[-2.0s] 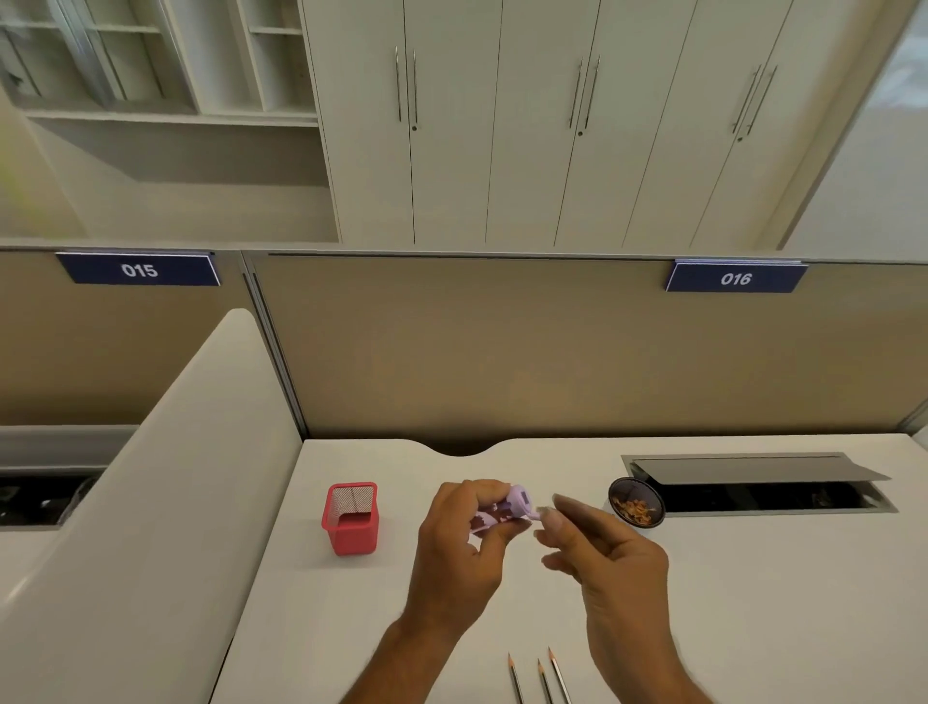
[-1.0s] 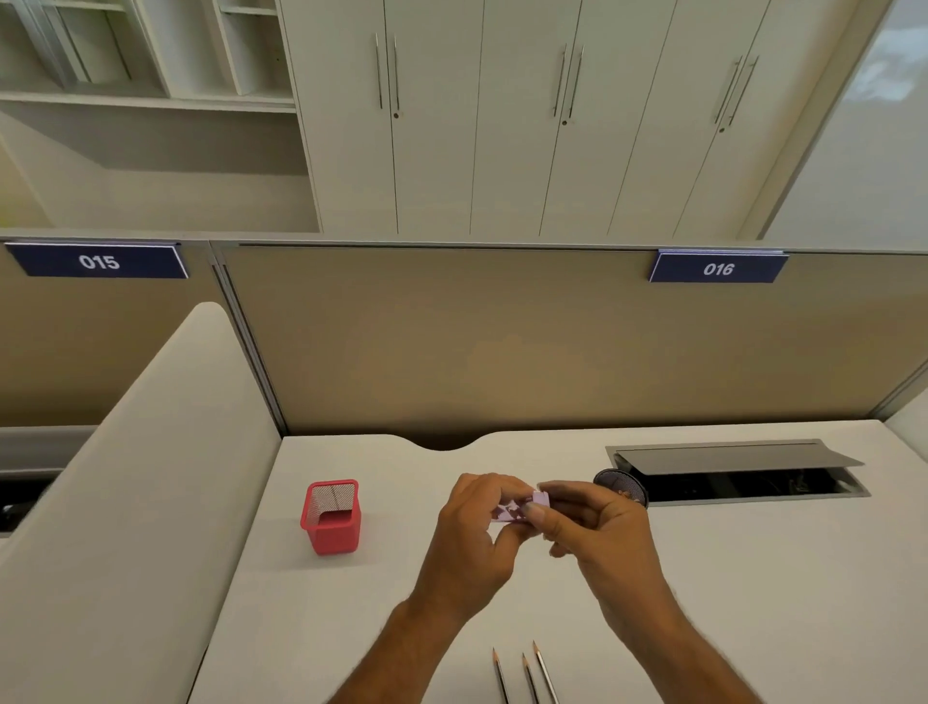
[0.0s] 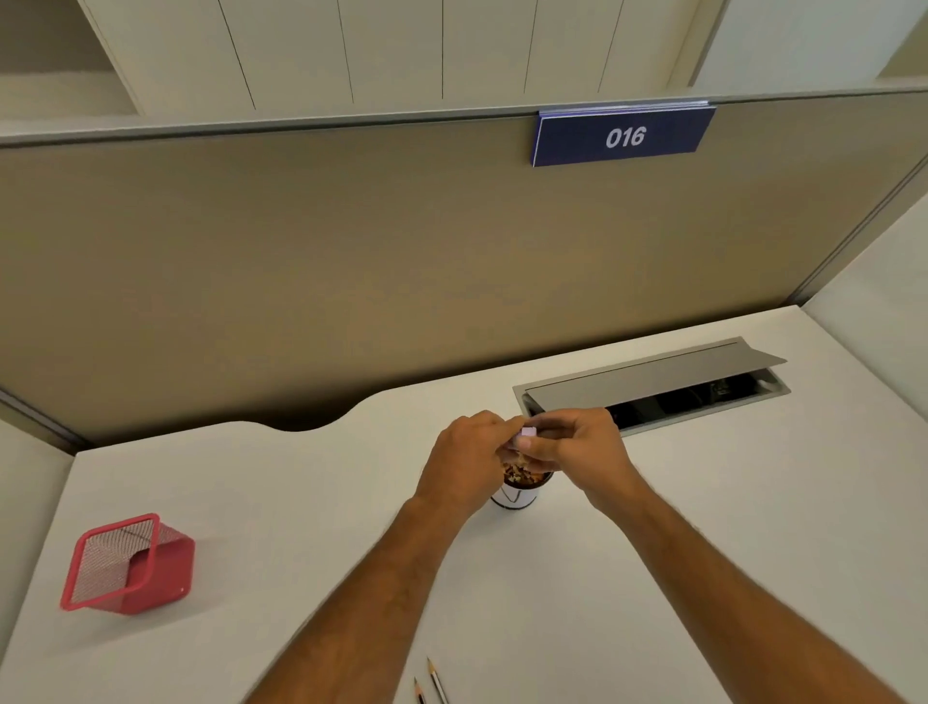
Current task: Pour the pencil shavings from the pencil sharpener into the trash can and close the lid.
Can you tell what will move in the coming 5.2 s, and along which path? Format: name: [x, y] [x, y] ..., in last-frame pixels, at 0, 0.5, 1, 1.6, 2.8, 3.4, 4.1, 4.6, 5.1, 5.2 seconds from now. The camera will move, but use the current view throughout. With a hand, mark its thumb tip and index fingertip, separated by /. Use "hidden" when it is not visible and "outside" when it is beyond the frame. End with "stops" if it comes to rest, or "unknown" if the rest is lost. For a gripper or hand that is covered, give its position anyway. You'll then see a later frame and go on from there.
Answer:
purple pencil sharpener: [525, 435] [523, 438] [529, 445] [518, 430] [493, 441] [444, 471] [387, 510] [365, 518] [358, 540] [359, 547]
left hand: [520, 435]/[529, 413] [499, 447]/[504, 424] [508, 447]/[514, 419] [507, 429]/[508, 408] [504, 446]/[455, 378] [449, 479]/[431, 448] [382, 530]/[381, 485] [371, 533]/[360, 493] [365, 548]/[353, 507] [366, 559]/[347, 497]
right hand: [515, 438]/[516, 424] [533, 441]/[537, 426] [533, 448]/[532, 425] [554, 425]/[536, 436] [529, 455]/[526, 419] [494, 494]/[485, 438] [440, 517]/[426, 473] [415, 535]/[398, 484] [392, 565]/[375, 524] [384, 582]/[377, 542]

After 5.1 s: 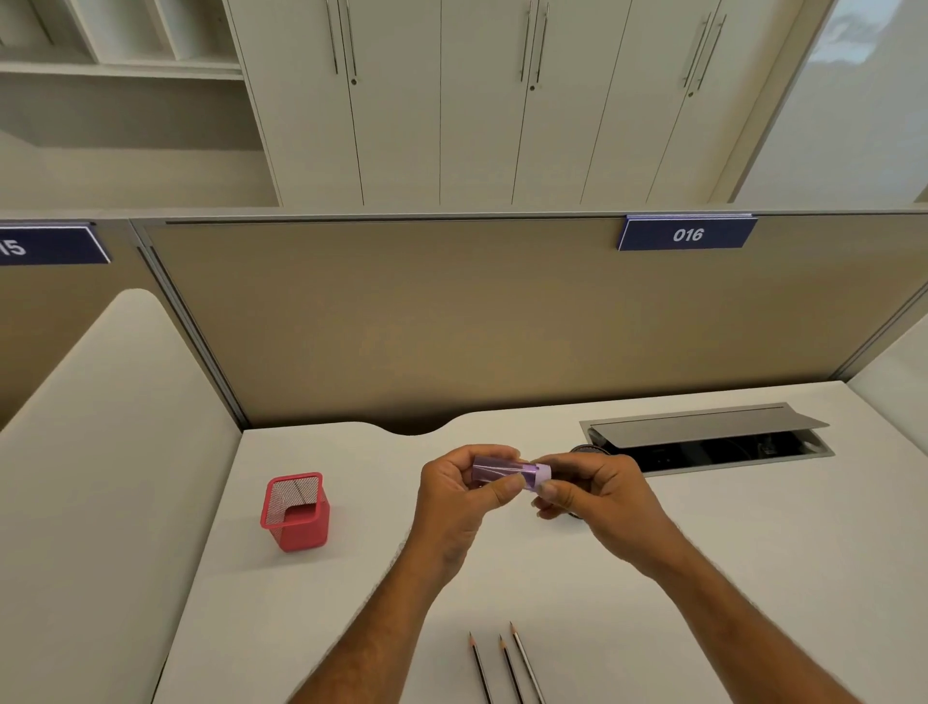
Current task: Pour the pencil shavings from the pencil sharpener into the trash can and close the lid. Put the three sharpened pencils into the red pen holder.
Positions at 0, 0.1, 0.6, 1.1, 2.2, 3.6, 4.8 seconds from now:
purple pencil sharpener: [512, 473] [509, 480] [550, 574] [571, 627] [559, 619] stops
dark sharpened pencil: [480, 671] [480, 671] [480, 671] [480, 671] [480, 671] [251, 481] [276, 510]
silver-striped sharpened pencil: [528, 666] [528, 666] [528, 666] [528, 666] [522, 651] [345, 500] hidden
left hand: [517, 478]/[511, 452] [518, 484]/[504, 448] [421, 596]/[400, 574] [369, 702]/[313, 653] [472, 652]/[446, 680] [272, 475]/[264, 472] [289, 547]/[270, 520]
right hand: [543, 482]/[528, 461] [535, 494]/[523, 477] [546, 596]/[574, 621] [569, 647]/[594, 674] [495, 695]/[519, 693] [345, 499]/[333, 495] [369, 550]/[372, 534]

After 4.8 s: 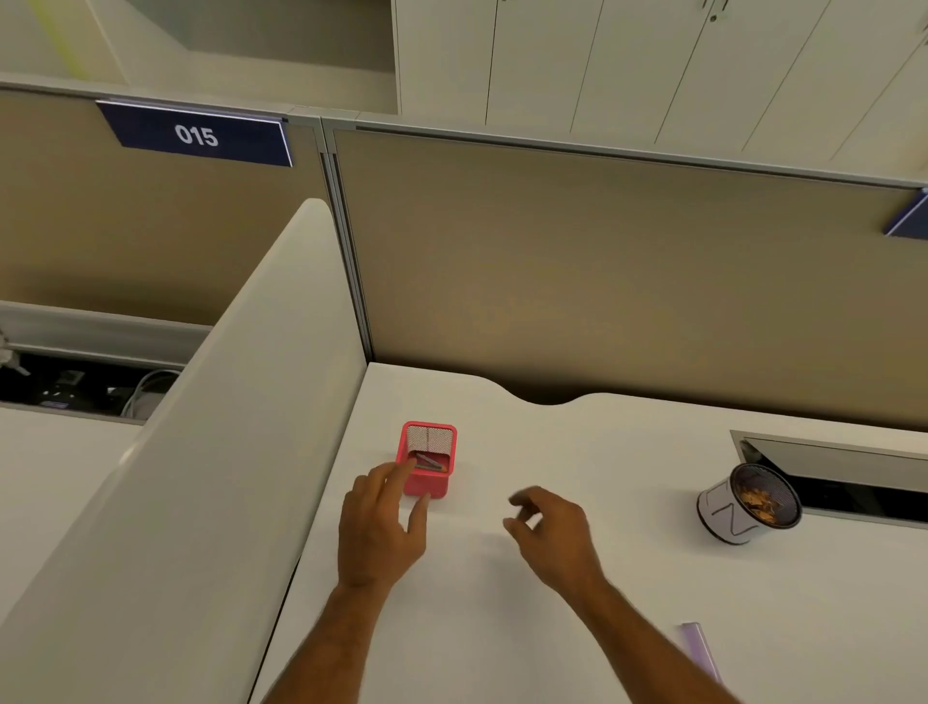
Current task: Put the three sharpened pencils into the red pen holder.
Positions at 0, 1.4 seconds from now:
left hand: [428, 500]/[410, 467] [478, 634]/[432, 570]
right hand: [505, 523]/[509, 507] [549, 491]/[544, 485]

